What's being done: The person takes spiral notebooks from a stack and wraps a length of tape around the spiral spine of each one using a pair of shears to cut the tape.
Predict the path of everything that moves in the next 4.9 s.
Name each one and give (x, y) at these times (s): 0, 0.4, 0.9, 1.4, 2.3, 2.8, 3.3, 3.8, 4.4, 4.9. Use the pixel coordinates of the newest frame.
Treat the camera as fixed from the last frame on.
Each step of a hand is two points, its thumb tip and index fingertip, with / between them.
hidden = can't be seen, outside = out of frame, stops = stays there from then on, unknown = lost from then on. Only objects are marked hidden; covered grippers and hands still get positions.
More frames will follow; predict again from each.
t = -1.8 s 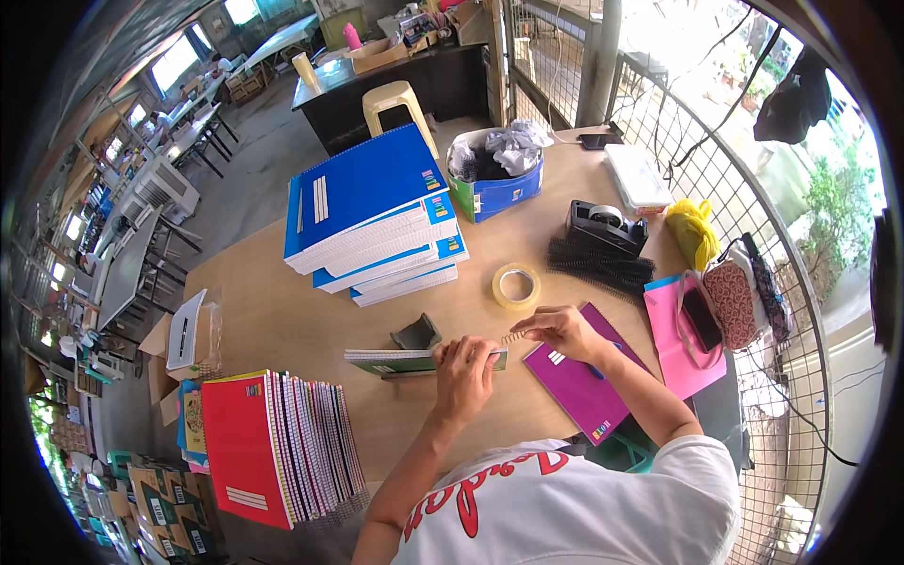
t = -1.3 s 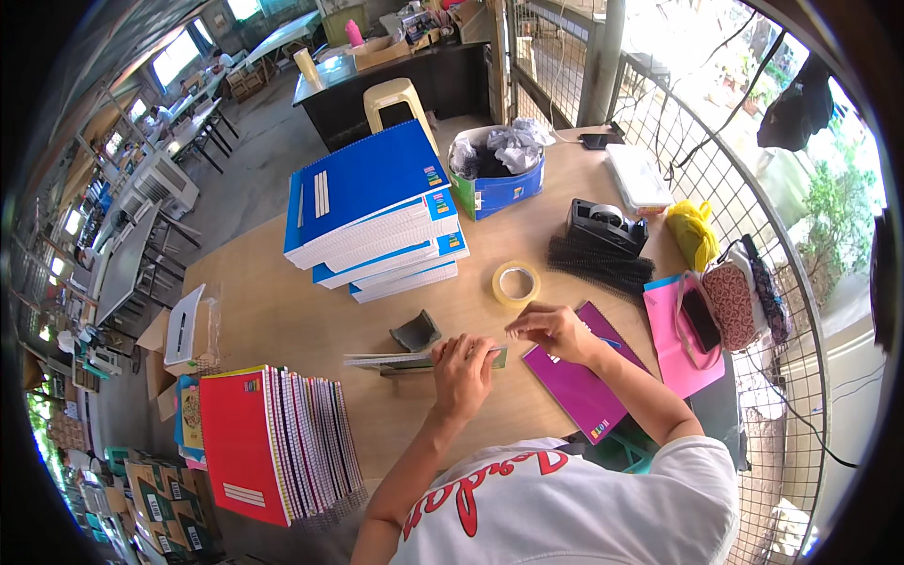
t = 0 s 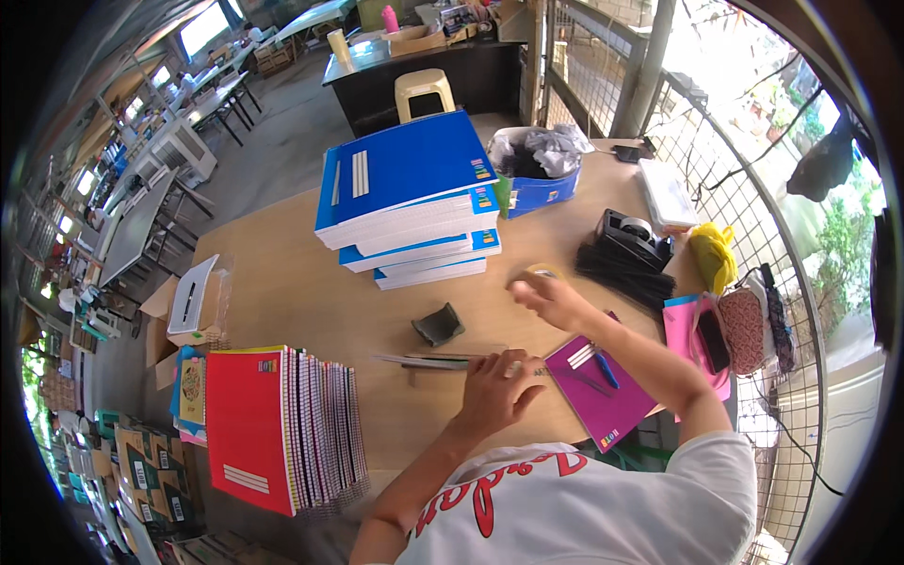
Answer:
green notebook: (452, 363) (448, 368) (432, 364) (434, 364) (466, 366) (461, 368) (468, 363) (464, 370) stops
dark curved rubber pad: (438, 325) (442, 322) (546, 354) (528, 342) (523, 329) (490, 352) (474, 331) (442, 347) (422, 338) (429, 334)
black spiral coil: (568, 374) (545, 364) (538, 371) (515, 370) (504, 365) (492, 375) (477, 356) (476, 368) stops
left hand: (535, 378)/(531, 371) (551, 382)/(543, 368) (509, 372)/(501, 368) (516, 376)/(498, 346) (488, 370)/(449, 340) (455, 364)/(407, 347) (455, 364)/(399, 328) (453, 363)/(395, 328) (450, 362)/(397, 335) (399, 347)/(389, 340)
right hand: (501, 308)/(505, 301) (449, 343)/(446, 308) (561, 357)/(533, 357) (539, 352)/(520, 350) (530, 342)/(509, 341) (503, 346)/(487, 341) (482, 333)/(462, 338) (458, 339)/(445, 337) (437, 343)/(429, 335) (434, 343)/(428, 335)

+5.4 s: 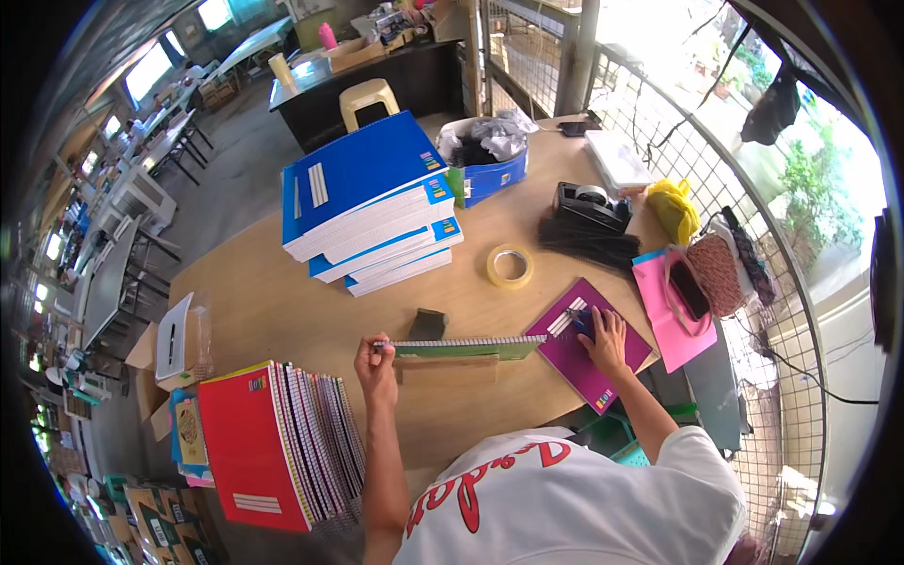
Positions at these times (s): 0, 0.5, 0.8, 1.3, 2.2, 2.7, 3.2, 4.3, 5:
green notebook: (459, 349) (464, 347) (464, 349) (466, 346) (235, 459) (244, 447) stops
dark blue notebook: (360, 174) (360, 174) (360, 174) (360, 174) (360, 174) (360, 174) (358, 166) (370, 336) (437, 353)
blue-handled cutting pliers: (582, 323) (389, 326) (348, 318) (394, 312) (234, 369) (273, 351) (477, 149) (460, 346) (521, 354)
black spiral coil: (463, 342) (467, 336) (468, 339) (466, 332) (275, 448) (284, 445) stops
left hand: (391, 345)/(382, 340) (397, 342)/(382, 323) (399, 342)/(379, 318) (403, 343)/(366, 317) (190, 491)/(178, 477) (213, 510)/(188, 506) (321, 203)/(298, 201) (325, 342)/(313, 327) (416, 376)/(385, 361)
right hand: (582, 335)/(597, 309) (427, 318)/(408, 294) (391, 323)/(377, 321) (425, 324)/(421, 305) (251, 378)/(249, 351) (280, 370)/(284, 342) (453, 167)/(464, 167) (449, 344)/(449, 333) (503, 353)/(504, 346)

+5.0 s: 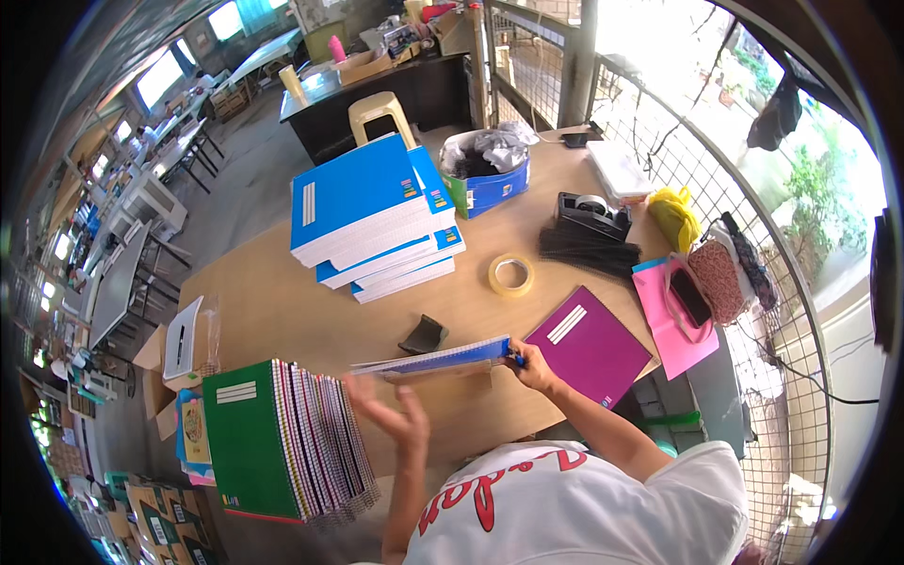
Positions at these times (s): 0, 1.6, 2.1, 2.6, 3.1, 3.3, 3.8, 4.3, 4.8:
dark blue notebook: (435, 359) (421, 363) (417, 363) (424, 367) (419, 367) (420, 363) (418, 361) (445, 362) (437, 365)
blue-handled cutting pliers: (516, 359) (583, 346) stops
dark curved rubber pad: (422, 335) (422, 335) (422, 335) (422, 335) (507, 308) (527, 313) (509, 317) (503, 320) (474, 341)
black spiral coil: hidden (514, 337) (510, 342) (525, 362) (510, 352) (513, 347) (505, 345) (489, 350) (475, 357)
left hand: (412, 380)/(381, 365) (494, 350)/(494, 344) (488, 350)/(489, 343) (518, 372)/(513, 364) (499, 357)/(488, 354) (497, 356)/(484, 353) (500, 359)/(470, 323) (471, 361)/(435, 344) (467, 362)/(429, 356)
right hand: (500, 359)/(501, 352) (515, 339)/(509, 331) (515, 355)/(508, 341) (449, 338)/(447, 300) (524, 309)/(503, 309) (553, 313)/(520, 320) (521, 331)/(503, 327) (518, 314)/(491, 328) (494, 343)/(474, 340)

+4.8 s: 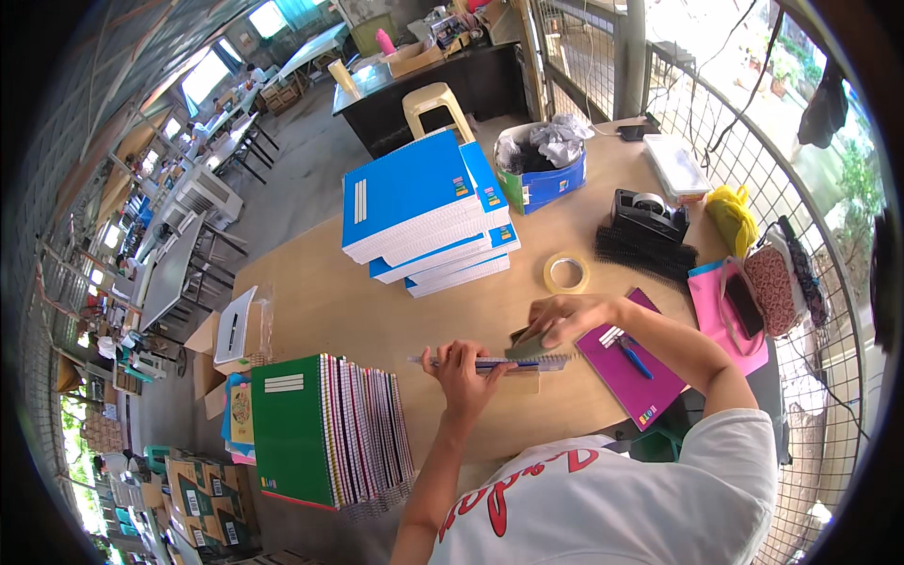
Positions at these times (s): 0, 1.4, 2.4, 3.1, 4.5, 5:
dark blue notebook: (490, 364) (497, 365) (502, 369) (517, 358) (507, 361) (517, 362)
blue-handled cutting pliers: (634, 355) (634, 355) (634, 355) (634, 355) (447, 349) (410, 339)
dark curved rubber pad: (528, 345) (479, 328) (461, 345) (475, 318) hidden hidden
black spiral coil: (528, 359) (506, 360) (497, 365) (508, 345) (503, 352) (515, 354)
left hand: (520, 364)/(483, 354) (478, 365)/(430, 346) (428, 357)/(410, 346) (448, 361)/(434, 349) (444, 366)/(427, 349) (451, 363)/(429, 343)
right hand: (548, 347)/(529, 341) (487, 325)/(477, 327) (468, 342)/(460, 332) (469, 318)/(480, 322) (476, 347)/(447, 333) (432, 351)/(429, 351)

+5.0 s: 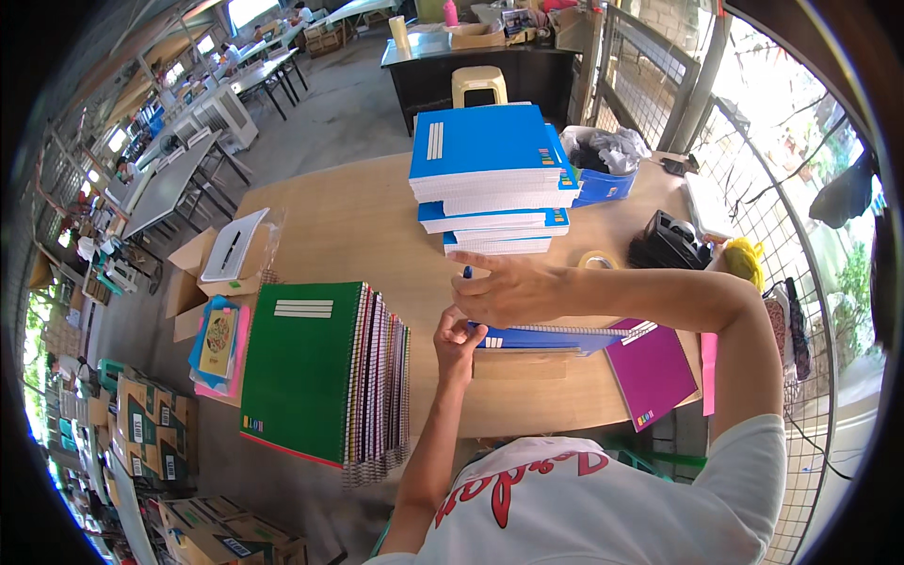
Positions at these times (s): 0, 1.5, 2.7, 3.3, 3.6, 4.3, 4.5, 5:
dark blue notebook: (544, 340) (283, 323) (291, 436) hidden hidden hidden hidden hidden
purple notebook: (651, 371) (689, 334) (299, 358) stops
light blue notebook: (480, 141) (480, 141) (480, 141) (480, 141) (466, 147) (456, 148) (487, 123) (450, 277)
blue-handled cutting pliers: (468, 287) (563, 286) stops
wooden slotted stand: (521, 363) (521, 363) (521, 363) (526, 329) (534, 319) (579, 317) stops
black spiral coil: (554, 329) (358, 330) hidden hidden hidden hidden hidden hidden
left hand: (488, 325)/(467, 301) (198, 291)/(191, 267) (229, 398)/(234, 383) (423, 195)/(402, 187) (416, 163)/(404, 170) (394, 150)/(382, 140) (416, 142)/(405, 125) (421, 314)/(407, 301)
right hand: (487, 304)/(484, 304) (699, 314)/(695, 295) (341, 266)/(348, 267) (538, 325)/(518, 301) (544, 319)/(519, 305) (548, 225)/(557, 189) (573, 166)/(610, 138) (519, 271)/(518, 258)

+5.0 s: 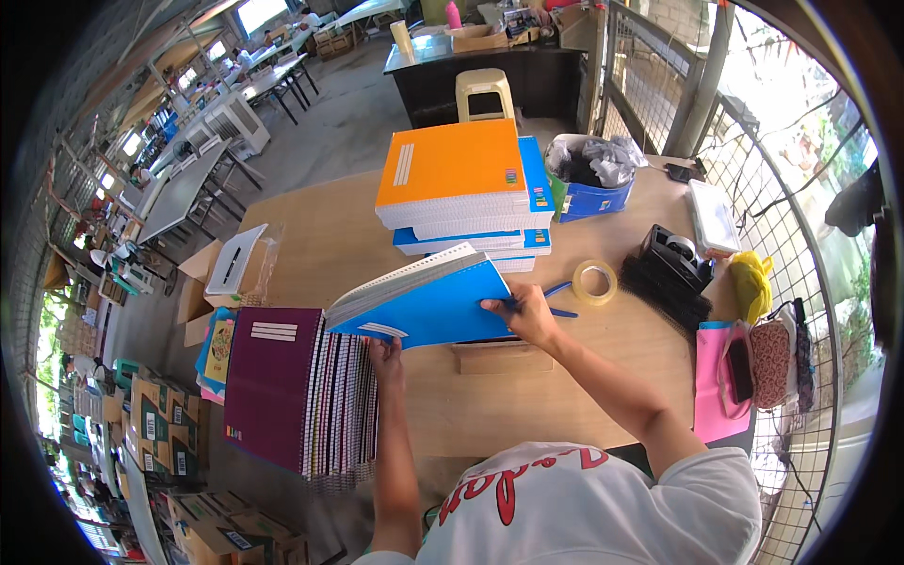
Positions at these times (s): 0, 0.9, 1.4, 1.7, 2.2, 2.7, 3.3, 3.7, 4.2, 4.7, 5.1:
light blue notebook: (424, 302) (522, 343) (512, 348) (518, 343) (517, 343) (515, 348) (518, 348) (522, 350) (519, 354) (509, 349) (513, 348)
dark curved rubber pad: (485, 319) (485, 319) (485, 319) (485, 319) (485, 319) (485, 319) (485, 319) (485, 319) (520, 295) (609, 351) (609, 347)
black spiral coil: hidden hidden hidden hidden (657, 312) (649, 327) (636, 347) (641, 364) (628, 354) (633, 384) (625, 375)
left hand: (401, 336)/(387, 323) (478, 367)/(459, 324) (571, 359)/(578, 328) (608, 350)/(596, 336) (599, 351)/(598, 337) (595, 349)/(595, 343) (591, 350)/(595, 344) (609, 374)/(612, 367) (605, 364)/(603, 349) (577, 377)/(573, 369) (584, 373)/(582, 341)
right hand: (483, 304)/(485, 288) (562, 370)/(564, 350) (573, 360)/(572, 357) (641, 300)/(643, 291) (645, 318)/(637, 306) (613, 349)/(609, 338) (608, 358)/(611, 343) (576, 320)/(572, 283) (516, 316)/(512, 292) (617, 369)/(593, 362) (616, 366)/(593, 357)

